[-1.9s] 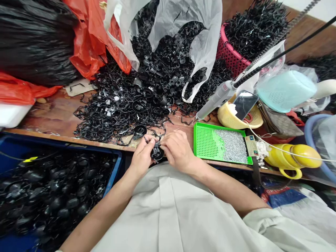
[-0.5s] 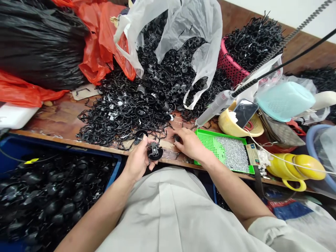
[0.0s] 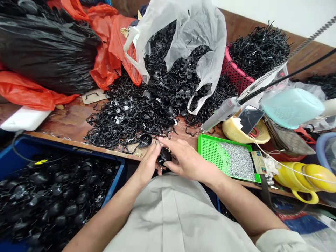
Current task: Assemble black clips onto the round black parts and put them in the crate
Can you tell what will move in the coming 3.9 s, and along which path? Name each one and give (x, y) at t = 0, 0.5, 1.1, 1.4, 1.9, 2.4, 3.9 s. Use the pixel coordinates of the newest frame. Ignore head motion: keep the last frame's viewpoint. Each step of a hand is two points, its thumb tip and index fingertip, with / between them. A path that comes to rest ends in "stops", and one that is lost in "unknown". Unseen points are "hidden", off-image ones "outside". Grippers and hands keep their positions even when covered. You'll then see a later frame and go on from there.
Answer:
round black plastic part with clip: (164, 156) (161, 157) (163, 155) (167, 159) (170, 156) (171, 162) (194, 147)
grey electric screwdriver: (221, 114) (221, 114) (221, 114) (221, 114) (221, 114) (221, 114) (265, 117)
right hand: (168, 164)/(160, 139) (188, 151)/(184, 139) (178, 161)/(174, 155) (180, 154)/(177, 149) (176, 169)/(177, 158) (177, 162)/(174, 159) (231, 127)/(235, 121)

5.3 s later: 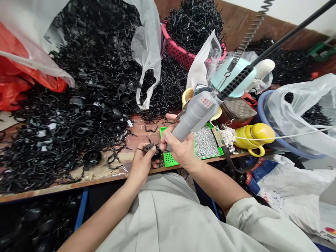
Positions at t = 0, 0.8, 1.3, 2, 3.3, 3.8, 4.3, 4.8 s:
round black plastic part with clip: (154, 152) (151, 151) (159, 147) (157, 152) hidden hidden (159, 158) (159, 161)
grey electric screwdriver: (193, 118) (191, 113) (208, 112) (213, 120) (203, 110) (204, 114) (205, 118) (185, 117)
left hand: (158, 147)/(152, 147) (154, 148)/(149, 147) (165, 149)/(161, 141) (160, 148)/(154, 148) unknown
right hand: (166, 132)/(164, 126) (165, 130)/(167, 122) (186, 122)/(190, 115) (182, 130)/(184, 119) (184, 120)/(188, 117) (184, 122)/(189, 118) (179, 126)/(180, 117) (160, 130)/(165, 125)

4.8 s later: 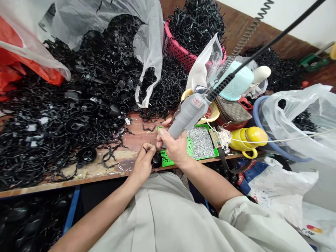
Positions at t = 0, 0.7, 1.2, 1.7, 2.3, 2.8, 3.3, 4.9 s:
round black plastic part with clip: (156, 160) (154, 155) (153, 154) (155, 155) (153, 156) (163, 156) (153, 157) (148, 177)
grey electric screwdriver: (186, 118) (201, 111) (204, 112) (186, 121) (176, 122) (213, 120) (213, 124) (150, 154)
left hand: (157, 148)/(154, 153) (162, 150)/(154, 149) (165, 155)/(154, 150) (163, 158)/(155, 149) (163, 160)/(155, 150) (166, 148)/(161, 146) (165, 162)/(153, 152) (156, 190)/(149, 172)
right hand: (160, 130)/(164, 124) (181, 120)/(186, 116) (183, 120)/(185, 123) (159, 132)/(162, 121) (155, 132)/(159, 119) (184, 128)/(187, 119) (191, 130)/(195, 125) (154, 143)/(147, 135)

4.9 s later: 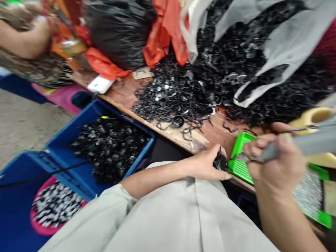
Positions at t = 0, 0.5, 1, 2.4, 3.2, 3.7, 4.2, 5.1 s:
grey electric screwdriver: (302, 145) (282, 125) (291, 100) stops
small black clip with silver plate: hidden hidden hidden hidden (199, 132) (204, 136) (200, 134) (200, 134)
left hand: (227, 178)/(223, 158) (130, 174)/(132, 163) (185, 131)/(188, 133) unknown
right hand: (275, 137)/(265, 125) (232, 128)/(242, 120) (239, 133)/(246, 125) (191, 146)/(193, 145) (211, 137)/(212, 127) (213, 133)/(211, 132) (207, 136)/(207, 139) (208, 135)/(206, 136)

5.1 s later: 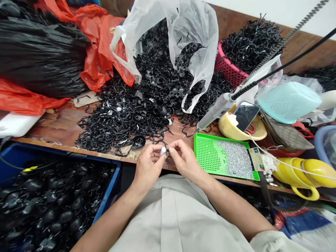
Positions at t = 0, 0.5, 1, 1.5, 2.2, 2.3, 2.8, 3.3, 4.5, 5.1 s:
round black plastic part: (139, 141) (139, 141) (139, 141) (139, 141) (139, 141) (139, 141) (139, 141) (139, 141) (159, 150) (156, 177)
small black clip with silver plate: (164, 151) (162, 151) (163, 158) (162, 160) (161, 157) (161, 156) (161, 157) (162, 155) (162, 157) (160, 160)
left hand: (167, 156)/(163, 150) (166, 157)/(161, 150) (165, 163)/(169, 157) (163, 165)/(168, 157) (162, 161)/(167, 154) (162, 162)/(166, 155) (162, 163)/(167, 156) (163, 160)/(165, 153) (159, 152)/(158, 138) (156, 169)/(157, 164)
right hand: (171, 150)/(170, 152) (168, 150)/(167, 151) (167, 158)/(163, 158) (168, 160)/(161, 159) (168, 159)/(163, 157) (168, 158)/(163, 157) (168, 158)/(163, 157) (168, 158)/(163, 156) (163, 166)/(164, 154) (161, 167)/(160, 158)

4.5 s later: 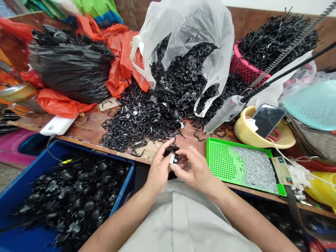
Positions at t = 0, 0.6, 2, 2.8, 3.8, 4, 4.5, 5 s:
round black plastic part: (171, 152) (168, 177) (159, 157) (154, 156) (168, 171) (171, 170) (168, 168) (166, 168)
small black clip with silver plate: (174, 159) (172, 161) (158, 151) (150, 151) (166, 165) (168, 165) (165, 163) (165, 162)
left hand: (171, 153)/(171, 140) (168, 170)/(170, 165) (161, 154)/(158, 150) (154, 154)/(150, 150) (175, 171)/(169, 164) (173, 170)/(169, 163) (171, 169)/(167, 162) (165, 167)/(165, 158)
right hand: (176, 167)/(177, 156) (173, 168)/(172, 159) (190, 152)/(185, 153) (172, 150)/(171, 150) (186, 157)/(187, 156) (185, 151)/(185, 151) (181, 151)/(181, 150) (168, 170)/(163, 158)

